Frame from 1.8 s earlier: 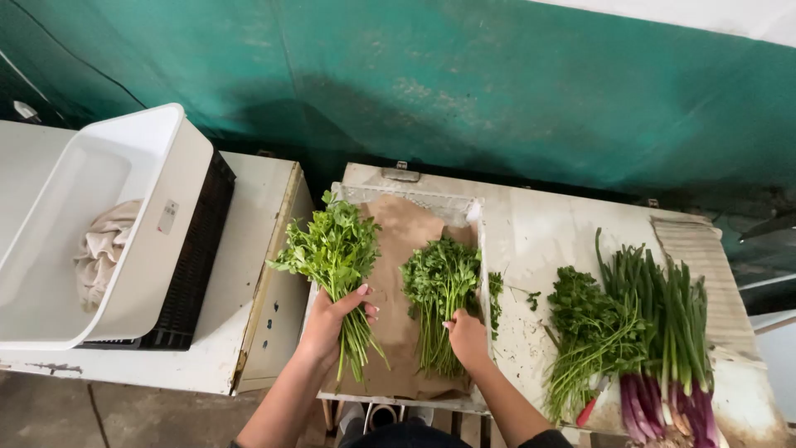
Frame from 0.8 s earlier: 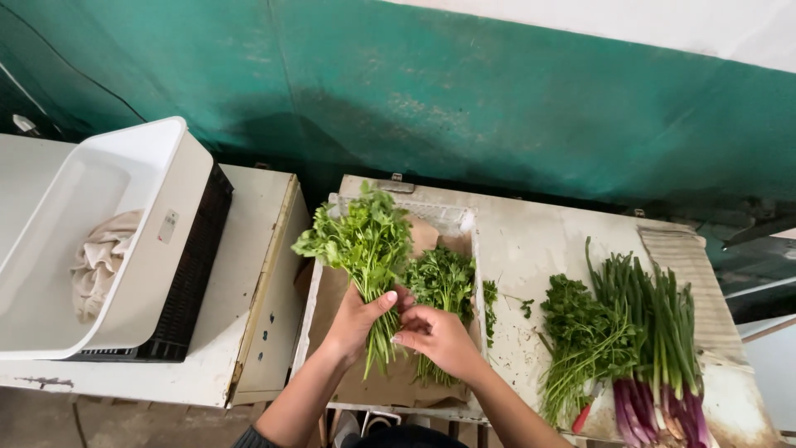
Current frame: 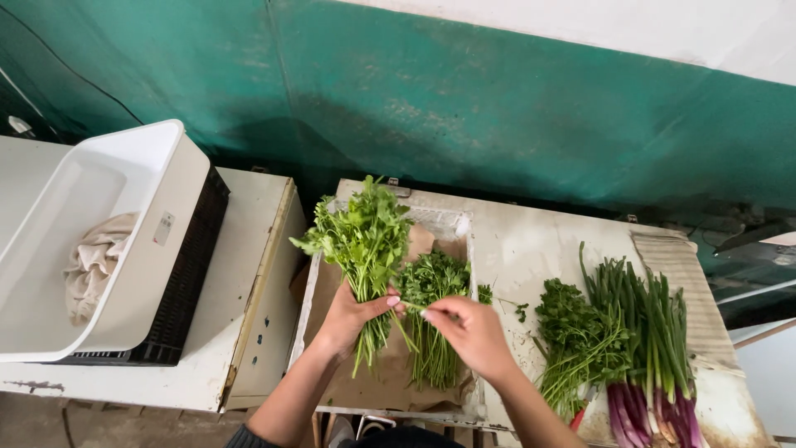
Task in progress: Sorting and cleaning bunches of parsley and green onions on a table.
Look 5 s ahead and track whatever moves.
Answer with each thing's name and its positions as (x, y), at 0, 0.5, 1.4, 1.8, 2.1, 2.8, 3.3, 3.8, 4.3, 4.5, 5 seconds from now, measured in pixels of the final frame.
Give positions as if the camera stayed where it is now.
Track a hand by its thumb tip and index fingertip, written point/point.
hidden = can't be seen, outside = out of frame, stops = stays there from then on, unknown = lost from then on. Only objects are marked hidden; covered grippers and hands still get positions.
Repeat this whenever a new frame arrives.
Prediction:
leafy parsley bunch: (363, 255) (342, 259) (344, 267) (339, 267) (340, 270) (364, 280) (371, 271) (378, 266) (350, 255) (308, 245) (306, 255)
long thin parsley stem: (398, 301) (432, 288) (505, 262) (462, 259) hidden hidden hidden hidden hidden hidden hidden
parsley sprig: hidden hidden hidden hidden hidden hidden hidden hidden (419, 284) (442, 276) (457, 257)
left hand: (394, 299)/(388, 284) (374, 288)/(368, 279) (361, 288)/(362, 295) (354, 285)/(357, 290) (353, 287)/(357, 293) (386, 305)/(381, 297) (391, 300)/(391, 288) (406, 313)/(400, 292) (372, 278)/(374, 277) (329, 261)/(334, 259) (327, 267)/(329, 267)
right hand: (426, 319)/(422, 322) (511, 298)/(510, 291) (556, 276)/(553, 274) (488, 269)/(490, 265) (454, 324)/(457, 324) (440, 340)/(449, 352) (409, 323)/(406, 330) (399, 331)/(401, 324) (443, 320)/(449, 316) (482, 319)/(480, 315) (450, 305)/(451, 306)

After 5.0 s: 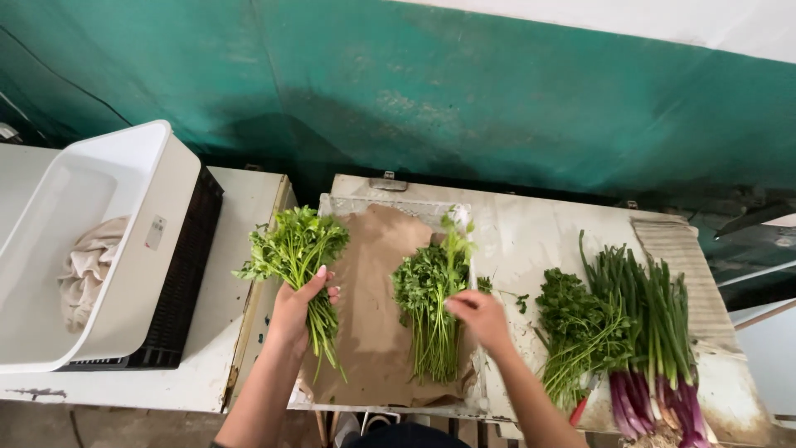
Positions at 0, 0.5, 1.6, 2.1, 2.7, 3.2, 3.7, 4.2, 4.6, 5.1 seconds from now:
leafy parsley bunch: (298, 259) (290, 268) (396, 275) (394, 269) (373, 267) (372, 259) (370, 262) (353, 262) (302, 261) (302, 265)
parsley sprig: (453, 255) (430, 305) hidden hidden hidden hidden hidden hidden hidden hidden
parsley sprig: hidden hidden hidden hidden hidden hidden hidden (414, 285) (466, 265) (433, 300)
left hand: (320, 271)/(322, 271) (313, 284)/(315, 281) (414, 321)/(414, 311) (414, 305)/(411, 293) (397, 309)/(395, 301) (399, 309)/(384, 281) (399, 326)/(383, 295) (371, 296)/(374, 292) (328, 278)/(331, 285) (328, 285)/(330, 295)
right hand: (447, 304)/(448, 305) (418, 342)/(426, 349) (429, 310)/(426, 312) (463, 296)/(452, 295) (506, 301)/(507, 301) (404, 301)/(403, 307) (388, 305)/(390, 312) (409, 296)/(403, 297) (461, 277)/(450, 275) (430, 316)/(437, 316)

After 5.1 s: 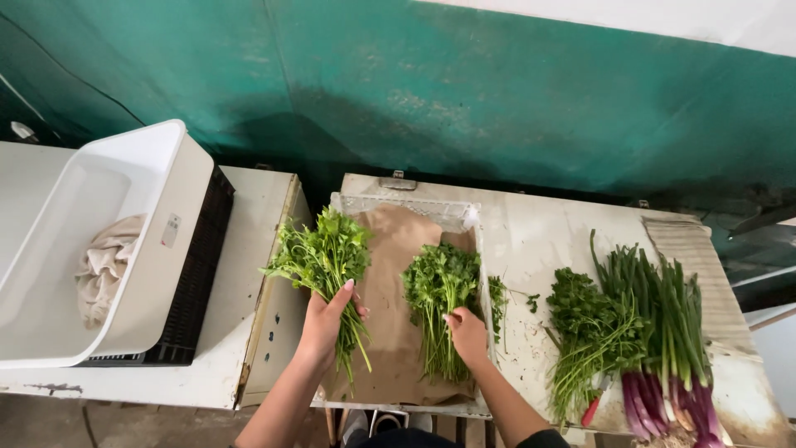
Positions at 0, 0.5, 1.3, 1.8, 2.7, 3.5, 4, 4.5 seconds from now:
leafy parsley bunch: (323, 264) (336, 271) (392, 263) (386, 266) (342, 261) (386, 270) (400, 261) (394, 261)
left hand: (349, 284)/(351, 294) (361, 295)/(360, 297) (420, 323)/(412, 288) (411, 310)/(414, 298) (372, 283)/(376, 285) (410, 306)/(422, 297) (422, 299)/(435, 287) (425, 303)/(428, 291)
right hand: (447, 315)/(454, 315) (438, 324)/(442, 313) (410, 306)/(415, 308) (433, 296)/(429, 295) (465, 302)/(462, 300) (443, 306)/(445, 307) (426, 321)/(430, 321) (449, 315)/(443, 318)

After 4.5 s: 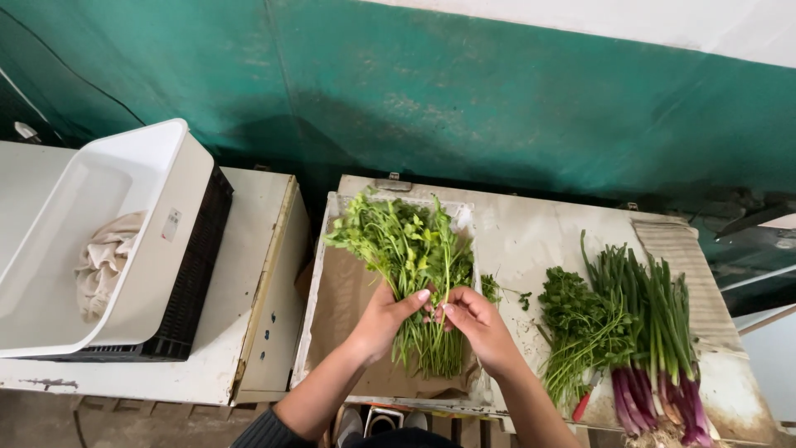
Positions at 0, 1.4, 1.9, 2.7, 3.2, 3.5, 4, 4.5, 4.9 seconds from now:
leafy parsley bunch: (396, 253) (345, 267) (347, 264) (363, 266) (373, 262) (371, 249) (386, 254) stops
left hand: (425, 294)/(428, 283) (373, 299)/(374, 290) (372, 296)/(372, 286) (386, 297)/(391, 284) (392, 296)/(402, 287) (407, 285)/(396, 263) (422, 305)/(405, 277) (419, 313)/(420, 303) (405, 311)/(405, 299)
right hand: (448, 306)/(442, 309) (409, 330)/(409, 325) (418, 333)/(413, 329) (415, 348)/(402, 319) (409, 333)/(409, 311) (399, 327)/(408, 311) (427, 320)/(419, 318) (452, 303)/(441, 314) (485, 290)/(471, 301)

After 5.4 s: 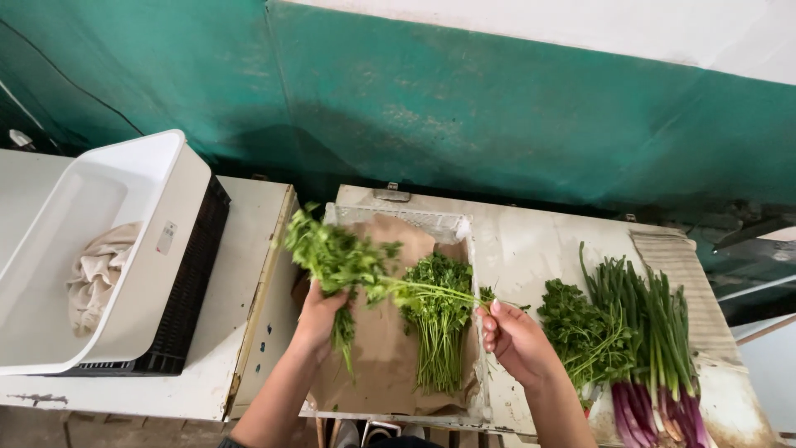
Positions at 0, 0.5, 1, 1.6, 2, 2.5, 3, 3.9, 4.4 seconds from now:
leafy parsley bunch: (328, 261) (320, 278) (332, 278) (380, 275) (378, 257) (383, 262) (400, 259) (405, 264) (349, 266)
parsley sprig: (420, 289) (479, 236) (444, 325) hidden hidden hidden hidden hidden hidden
left hand: (345, 290)/(343, 278) (335, 293)/(332, 290) (350, 292)/(350, 286) (387, 312)/(390, 286) (405, 313)/(396, 280) (403, 315)/(393, 278) (403, 303)/(407, 289) (416, 326)/(400, 293) (363, 287)/(383, 290)
right hand: (497, 303)/(483, 314) (467, 303)/(458, 304) (445, 357)/(440, 361) (433, 337)/(435, 324) (417, 303)/(423, 294) (495, 274)/(490, 267) (466, 318)/(463, 308) (374, 296)/(407, 306) (393, 278)/(390, 259)

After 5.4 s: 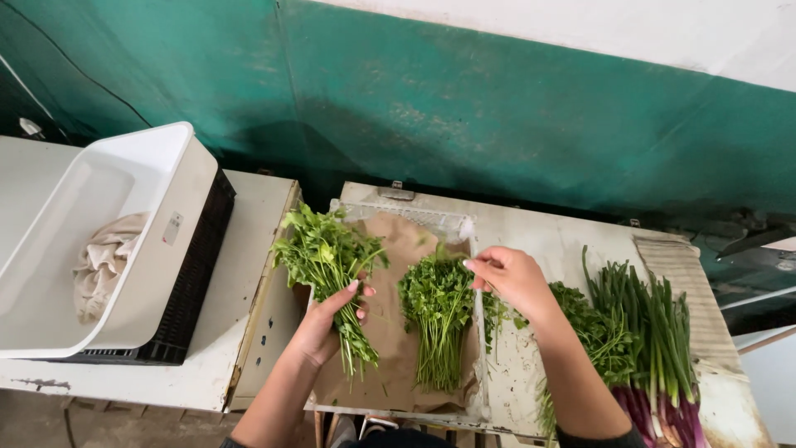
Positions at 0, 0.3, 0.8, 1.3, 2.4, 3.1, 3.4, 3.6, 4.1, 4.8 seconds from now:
leafy parsley bunch: (327, 264) (324, 266) (332, 272) (362, 275) (300, 267) (313, 266) (323, 268) (333, 274) (359, 265) (353, 264)
left hand: (352, 285)/(362, 278) (350, 285)/(360, 278) (354, 293)/(367, 285) (386, 310)/(403, 306) (322, 268)/(334, 263) (340, 273)/(352, 271) (351, 279)/(366, 279) (357, 283)/(368, 279) (387, 294)/(405, 290) (382, 289)/(397, 280)
right hand: (469, 263)/(467, 268) (455, 301)/(461, 305) (443, 344)/(457, 343) (424, 294)/(429, 265) (513, 295)/(515, 285) (472, 295)/(472, 296) (453, 354)/(458, 354) (447, 366)/(454, 361) (422, 330)/(424, 324) (434, 319)/(427, 314)

